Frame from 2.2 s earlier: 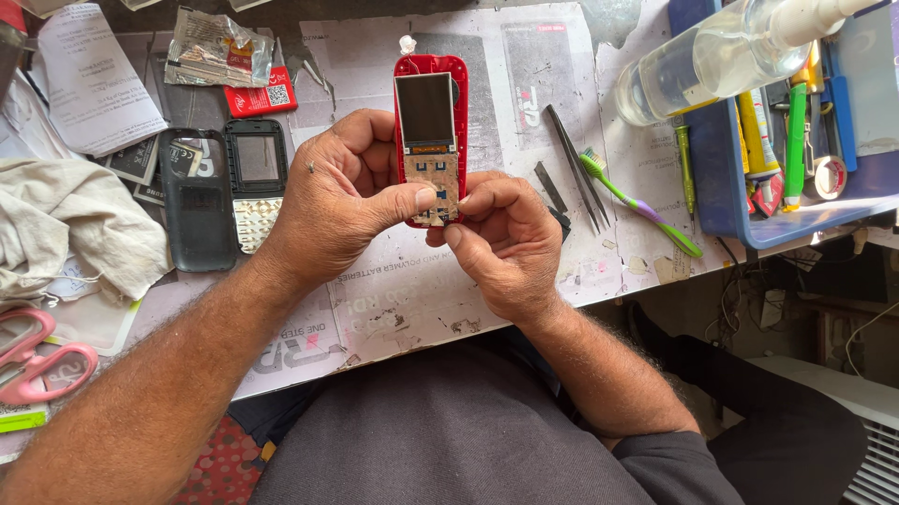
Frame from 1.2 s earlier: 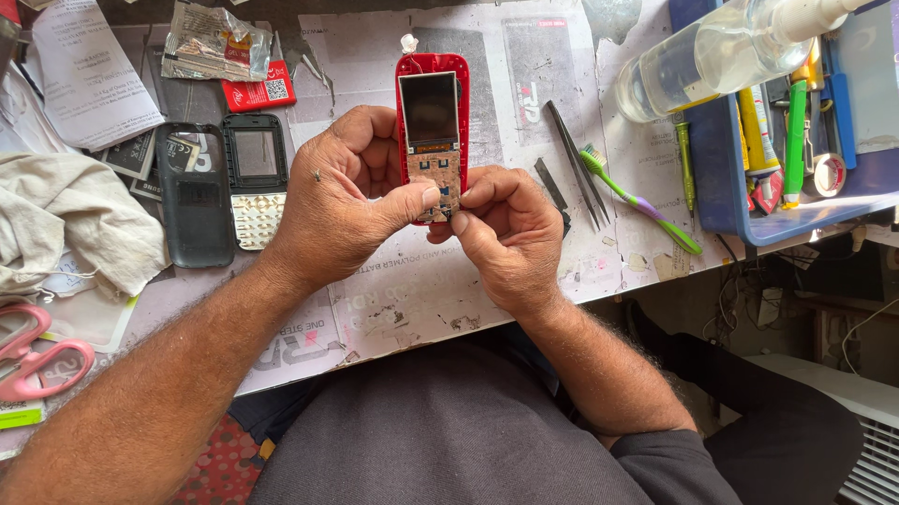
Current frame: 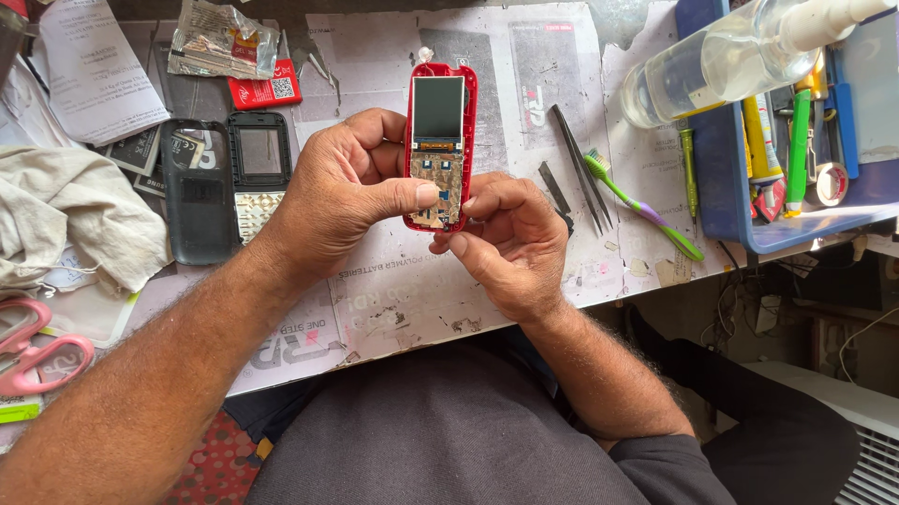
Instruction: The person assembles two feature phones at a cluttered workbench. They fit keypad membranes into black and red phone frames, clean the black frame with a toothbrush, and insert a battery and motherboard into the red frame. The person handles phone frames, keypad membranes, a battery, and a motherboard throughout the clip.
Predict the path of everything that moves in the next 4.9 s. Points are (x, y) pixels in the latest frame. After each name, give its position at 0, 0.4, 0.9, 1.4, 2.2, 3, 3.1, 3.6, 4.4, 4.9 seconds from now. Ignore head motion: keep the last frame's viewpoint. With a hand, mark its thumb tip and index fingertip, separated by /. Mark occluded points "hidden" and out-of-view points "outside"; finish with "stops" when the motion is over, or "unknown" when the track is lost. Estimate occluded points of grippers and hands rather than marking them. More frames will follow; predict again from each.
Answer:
red phone frame with motherboard and screen: (440, 147) (442, 147) (428, 147) (427, 151) (404, 165) (409, 157) (414, 162) (417, 148) stops
left hand: (434, 193)/(437, 144) (432, 190)/(438, 149) (425, 186)/(439, 148) (424, 185)/(439, 155) (401, 191)/(419, 173) (407, 188)/(426, 165) (409, 186)/(425, 164) (410, 183)/(426, 153) (414, 185)/(427, 156) (419, 188)/(429, 159)
right hand: (455, 237)/(470, 210) (456, 237)/(467, 216) (464, 230)/(480, 202) (444, 231)/(464, 208) (437, 247)/(447, 221) (445, 239)/(459, 209) (446, 240)/(465, 212) (451, 233)/(472, 216) (449, 223)/(463, 209) (452, 217)/(460, 201)

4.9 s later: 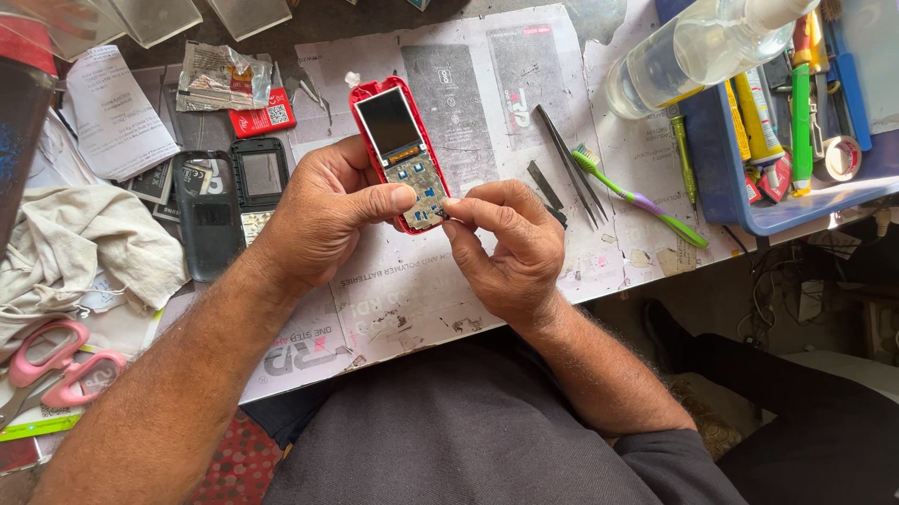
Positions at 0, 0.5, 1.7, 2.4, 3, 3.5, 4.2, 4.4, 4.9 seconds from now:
left hand: (408, 193)/(420, 165) (411, 199)/(423, 165) (421, 201)/(429, 165) (412, 202)/(425, 159) (411, 205)/(427, 162) (411, 209)/(422, 163) (406, 203)/(411, 148) stops
right hand: (445, 219)/(449, 202) (444, 221)/(451, 207) (446, 222)/(450, 216) (439, 241)/(448, 213) (451, 235)/(451, 219) (445, 238)/(448, 225) (434, 245)/(438, 225) stops

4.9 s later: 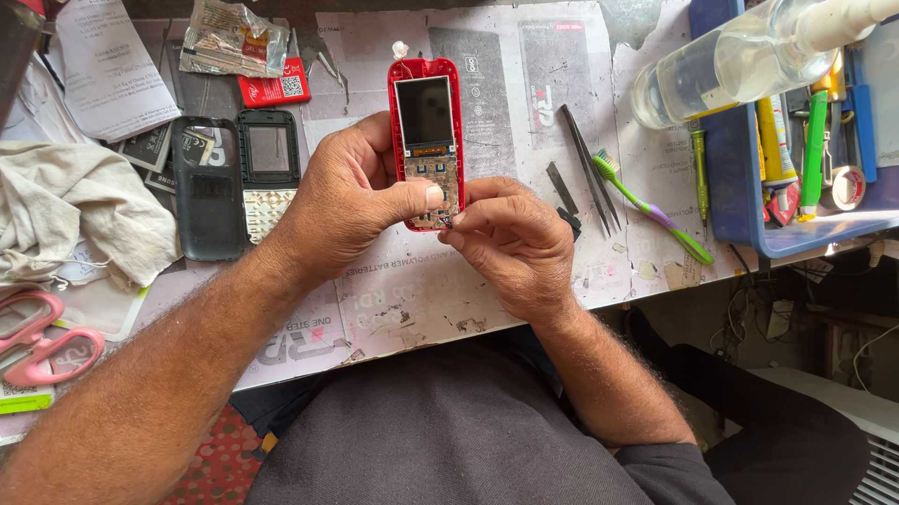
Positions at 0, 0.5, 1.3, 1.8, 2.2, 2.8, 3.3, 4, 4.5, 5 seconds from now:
red phone frame with motherboard and screen: (427, 144) (427, 146) (432, 146) (432, 148) (434, 149) (431, 149) (440, 149) (441, 152) (449, 158) (452, 165)
left hand: (437, 195)/(442, 141) (439, 197)/(444, 140) (437, 199)/(443, 139) (437, 200)/(443, 140) (441, 202)/(442, 146) (439, 200)/(445, 149) (443, 199)/(441, 158) (437, 196)/(441, 163) (444, 197)/(444, 179) (446, 199)/(447, 186)
right hand: (450, 240)/(458, 223) (455, 238)/(460, 215) (458, 230)/(460, 212) (454, 227)/(458, 212) (455, 226)/(461, 213) (462, 224)/(473, 199) (455, 220)/(473, 203) (466, 208)/(478, 186) (458, 211)/(453, 171) (460, 215)/(458, 178)

